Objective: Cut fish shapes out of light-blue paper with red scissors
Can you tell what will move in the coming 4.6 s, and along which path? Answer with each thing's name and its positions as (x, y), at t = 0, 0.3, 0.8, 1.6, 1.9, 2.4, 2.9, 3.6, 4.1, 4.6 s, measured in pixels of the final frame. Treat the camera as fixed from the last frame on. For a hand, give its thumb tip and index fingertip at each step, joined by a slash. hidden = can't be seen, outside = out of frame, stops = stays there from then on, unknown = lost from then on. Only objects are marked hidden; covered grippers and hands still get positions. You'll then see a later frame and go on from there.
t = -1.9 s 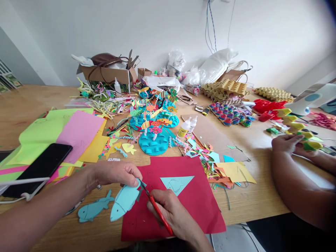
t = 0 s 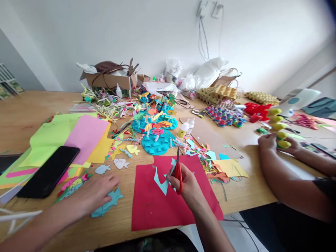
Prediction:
red-handled scissors: (178, 172) (217, 157) (231, 155) (183, 172) (183, 173) (186, 173) (183, 164) (177, 153) (172, 151) (166, 172)
light-blue paper fish cutout: (104, 205) (107, 203) (113, 198) stops
curved light-blue paper offcut: (162, 185) (202, 163) hidden hidden hidden hidden hidden hidden hidden hidden
light-blue paper triangle with fish outline: (181, 178) (181, 178) (181, 178) (181, 178) (180, 182) (181, 183) (172, 171) (171, 168) (158, 155) (142, 152)
left hand: (110, 194)/(116, 192) (127, 188)/(129, 187) (146, 190)/(149, 194) (150, 195)/(154, 196) (150, 196)/(155, 195) (151, 194)/(155, 190) (161, 176)/(162, 174) (150, 164)/(149, 169) (152, 164)/(153, 166) (151, 161)/(146, 164)
right hand: (166, 175)/(171, 174) (204, 157)/(208, 158) (226, 162)/(221, 160) (191, 180)/(183, 173) (190, 179)/(183, 174) (190, 177)/(187, 175) (180, 174)/(180, 167) (167, 162)/(171, 155) (160, 158)/(163, 151) (157, 167)/(160, 174)

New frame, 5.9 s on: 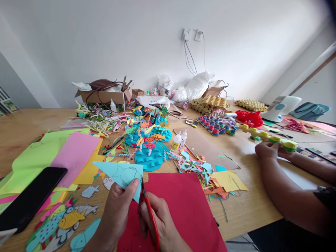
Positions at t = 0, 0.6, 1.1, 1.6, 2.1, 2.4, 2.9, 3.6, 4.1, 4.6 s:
light-blue paper triangle with fish outline: (125, 176) (127, 177) (127, 177) (129, 177) (128, 178) (127, 180) (127, 182) stops
left hand: (139, 180)/(135, 178) (139, 181)/(137, 185) (139, 181)/(136, 185) (142, 185)/(138, 188) (141, 185)/(135, 190) (138, 183)/(134, 185) (138, 185)/(136, 187) (140, 185)/(138, 187) (138, 185)/(135, 190) (139, 185)/(136, 188)
right hand: (143, 200)/(143, 219) (144, 200)/(144, 220) (143, 202)/(146, 222) (144, 201)/(146, 222) (142, 203)/(151, 223) (141, 207)/(151, 223) (142, 208)/(153, 224) (142, 208)/(154, 223) (142, 207)/(154, 222) (142, 208)/(155, 221)

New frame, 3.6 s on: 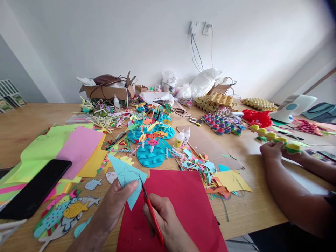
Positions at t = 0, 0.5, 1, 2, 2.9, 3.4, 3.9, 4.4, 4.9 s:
red-handled scissors: (151, 208) (150, 207) (151, 206) (155, 213) (155, 210) (153, 209) (154, 210) stops
light-blue paper triangle with fish outline: (130, 177) (130, 177) (130, 177) (136, 185) (137, 185) (135, 185) (132, 187) stops
left hand: (142, 180)/(139, 182) (140, 180)/(136, 185) (141, 180)/(137, 183) (145, 181)/(138, 184) (145, 180)/(139, 183) (145, 181)/(141, 180) (145, 183)/(140, 183) (145, 186)/(136, 189) (145, 187)/(136, 192)
right hand: (143, 203)/(154, 218) (143, 202)/(155, 217) (143, 203)/(156, 216) (147, 200)/(144, 222) (145, 200)/(145, 222) (144, 201)/(147, 222) (146, 206)/(156, 226) (145, 207)/(157, 225) (147, 210)/(159, 226)

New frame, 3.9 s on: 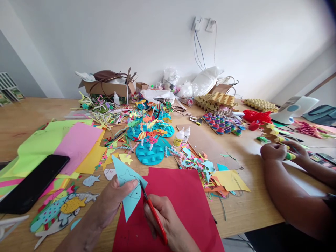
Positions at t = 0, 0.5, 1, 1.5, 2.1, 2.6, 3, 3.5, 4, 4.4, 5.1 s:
light-blue paper triangle with fish outline: (130, 184) (129, 185) (130, 186) (130, 187) (132, 187) (131, 188) (132, 188) (131, 187) (130, 190) (130, 192) (132, 189)
left hand: (143, 181)/(138, 180) (143, 183)/(134, 186) (143, 184)/(134, 189) (143, 186)/(138, 187) (145, 185)/(141, 187) (145, 187)/(145, 188) (146, 186)/(143, 190) (144, 189)/(139, 190) (142, 190)/(144, 190) (140, 193)/(140, 193) (141, 186)/(135, 194)
right hand: (144, 204)/(153, 223) (143, 205)/(154, 222) (144, 208)/(157, 223) (144, 209)/(155, 224) (144, 208)/(157, 219) (145, 208)/(157, 222) (146, 208)/(157, 224) (146, 207)/(158, 224) (145, 210)/(159, 221) stops

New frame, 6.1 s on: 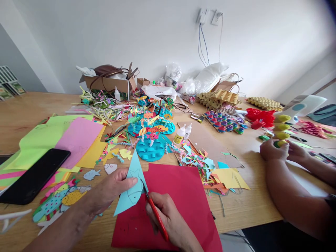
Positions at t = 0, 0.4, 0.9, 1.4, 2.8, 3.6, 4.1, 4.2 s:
left hand: (143, 181)/(145, 188) (146, 182)/(143, 190) (145, 180)/(141, 190) (146, 180)/(145, 188) (140, 186)/(136, 194) (142, 175)/(141, 180) (145, 174)/(143, 178) (146, 174)/(144, 180)
right hand: (145, 204)/(156, 217) (146, 203)/(156, 217) (144, 199)/(156, 213) (144, 200)/(157, 212) (144, 206)/(159, 214) (146, 199)/(147, 218) (147, 196)/(141, 218) (147, 196)/(141, 217)

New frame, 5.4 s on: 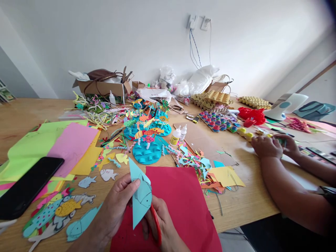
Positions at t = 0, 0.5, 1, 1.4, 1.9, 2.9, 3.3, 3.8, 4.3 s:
red-handled scissors: (154, 216) (154, 216) (154, 217) (154, 217) (154, 215) (154, 214) (153, 209) (158, 178) (159, 166)
light-blue paper triangle with fish outline: (140, 193) (141, 196) (141, 196) (141, 199) (140, 199) (139, 199) (131, 201) (124, 210) (122, 179)
left hand: (143, 180)/(141, 190) (144, 183)/(141, 194) (145, 183)/(143, 192) (144, 186)/(144, 194) (144, 187)/(141, 195) (145, 185)/(143, 195) (141, 188)/(141, 195) (138, 200)/(138, 208) (111, 190)/(116, 188)
right hand: (142, 198)/(141, 224) (142, 200)/(139, 222) (142, 201)/(134, 223) (142, 201)/(134, 220) (143, 203)/(135, 221) (146, 199)/(146, 219) (145, 204)/(148, 224) (144, 186)/(150, 183) (144, 165)/(151, 165)

